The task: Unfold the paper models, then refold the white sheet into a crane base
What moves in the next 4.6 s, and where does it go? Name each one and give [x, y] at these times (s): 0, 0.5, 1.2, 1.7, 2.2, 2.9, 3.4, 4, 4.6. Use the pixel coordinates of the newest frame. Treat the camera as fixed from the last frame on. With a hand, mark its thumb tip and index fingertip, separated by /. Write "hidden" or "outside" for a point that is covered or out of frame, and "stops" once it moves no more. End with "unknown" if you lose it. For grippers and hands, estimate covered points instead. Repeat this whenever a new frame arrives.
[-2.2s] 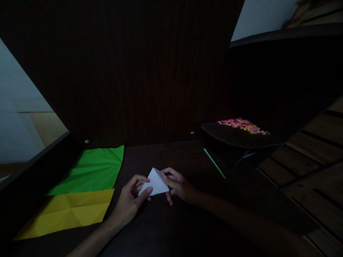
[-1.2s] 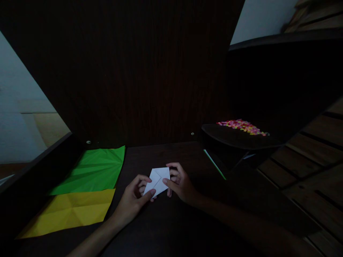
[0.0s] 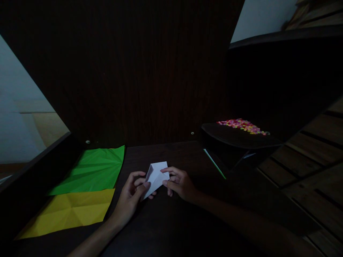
white origami paper: [156, 178] [155, 182] [156, 191] [156, 192] [157, 192] [159, 188] [159, 194] [160, 191] [159, 191]
left hand: [150, 182]/[145, 176] [151, 187]/[145, 172] [152, 184]/[152, 178] [151, 183]/[149, 184] [149, 182]/[148, 184] [148, 182]/[148, 185] [150, 183]/[150, 186] [152, 186]/[152, 189] [153, 185]/[153, 186]
right hand: [163, 183]/[161, 174] [165, 178]/[163, 173] [165, 183]/[163, 182] [168, 181]/[166, 184] [167, 185]/[167, 182] [166, 177]/[166, 170] [164, 187]/[161, 179] [165, 182]/[164, 178] [166, 185]/[165, 181]

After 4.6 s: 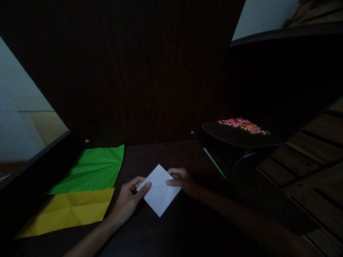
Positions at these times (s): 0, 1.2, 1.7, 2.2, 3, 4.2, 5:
white origami paper: [159, 190] [156, 182] [158, 183] [157, 182] [158, 182] [158, 183] [157, 180]
left hand: [152, 184]/[153, 186] [151, 182]/[147, 174] [156, 193]/[152, 175] [154, 191]/[152, 175] [150, 180]/[150, 173] [145, 178]/[146, 177] [152, 193]/[150, 172]
right hand: [166, 184]/[165, 181] [165, 173]/[168, 173] [165, 172]/[166, 171] [164, 177]/[166, 164] [165, 178]/[166, 166] [166, 177]/[166, 168] [174, 177]/[166, 168]

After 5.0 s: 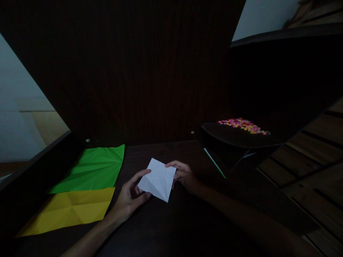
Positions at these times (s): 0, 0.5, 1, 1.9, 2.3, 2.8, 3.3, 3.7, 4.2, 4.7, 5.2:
white origami paper: [158, 180] [159, 180] [159, 180] [157, 180] [157, 181] [157, 181] [158, 182] [157, 184] [159, 183] [161, 184] [163, 186]
left hand: [152, 192]/[151, 172] [152, 187]/[152, 175] [151, 185]/[151, 175] [147, 186]/[149, 174] [146, 188]/[150, 172] [147, 191]/[149, 171] [148, 191]/[151, 171] [147, 191]/[151, 172] [149, 190]/[152, 173] [152, 190]/[155, 175] [147, 186]/[154, 174]
right hand: [175, 176]/[167, 168] [174, 176]/[167, 168] [174, 176]/[167, 168] [172, 177]/[166, 168] [168, 176]/[165, 169] [166, 179]/[162, 167] [166, 179]/[163, 167] [166, 179]/[163, 169] [167, 180]/[162, 169] [166, 181]/[162, 170] [169, 178]/[163, 171]

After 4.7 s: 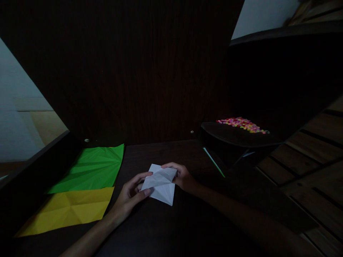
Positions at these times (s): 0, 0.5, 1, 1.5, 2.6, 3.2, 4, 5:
left hand: [151, 190]/[154, 175] [146, 186]/[153, 174] [145, 187]/[153, 173] [147, 186]/[153, 175] [149, 185]/[152, 175] [150, 184]/[153, 176] stops
right hand: [165, 181]/[162, 170] [168, 177]/[163, 171] [167, 175]/[163, 169] [166, 176]/[163, 170] [166, 172]/[165, 174] [169, 172]/[168, 177] [174, 170]/[168, 178] [163, 181]/[162, 181]

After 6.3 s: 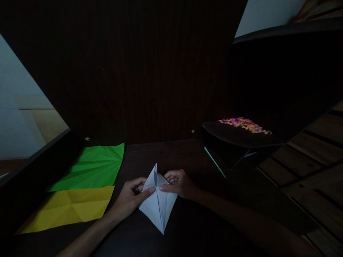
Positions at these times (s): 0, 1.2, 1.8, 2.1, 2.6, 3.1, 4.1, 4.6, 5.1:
white origami paper: [159, 199] [160, 209] [162, 217] [159, 215] [158, 214] [157, 214] [155, 219] [156, 220] [158, 218]
left hand: [156, 190]/[156, 188] [161, 197]/[158, 201] [162, 204]/[158, 207] [161, 199]/[159, 202] [161, 198]/[158, 201] [163, 200]/[161, 204] [161, 205]/[158, 210] [161, 208]/[159, 210] [162, 205]/[163, 200]
right hand: [159, 191]/[161, 184] [170, 180]/[166, 174] [169, 184]/[164, 175] [165, 192]/[162, 180] [160, 202]/[165, 196] [159, 197]/[170, 198] [164, 177]/[169, 188] [165, 176]/[173, 191] [160, 185]/[164, 189]

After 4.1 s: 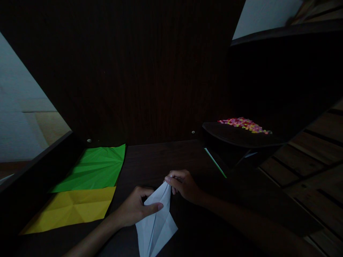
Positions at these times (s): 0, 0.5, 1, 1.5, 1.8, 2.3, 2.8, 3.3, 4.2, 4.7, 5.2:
white origami paper: [156, 219] [157, 221] [159, 218] [160, 218] [160, 220] [159, 220] [157, 215] [159, 210] [160, 214] [161, 215] [155, 207]
left hand: [162, 205]/[159, 210] [162, 208]/[160, 211] [162, 205]/[164, 201] [163, 199]/[162, 202] [164, 200]/[160, 205] [163, 196]/[158, 205] [159, 192]/[159, 186] [160, 198]/[161, 184] [162, 211]/[167, 189] [160, 215]/[170, 196] [148, 200]/[165, 192]
right hand: [165, 178]/[170, 189] [165, 176]/[174, 191] [161, 185]/[165, 189] [159, 190]/[164, 192] [159, 192]/[163, 193] [159, 193]/[164, 195] [161, 187]/[164, 192] [164, 178]/[167, 184] [165, 179]/[165, 182] [167, 177]/[165, 171] [168, 179]/[169, 176]

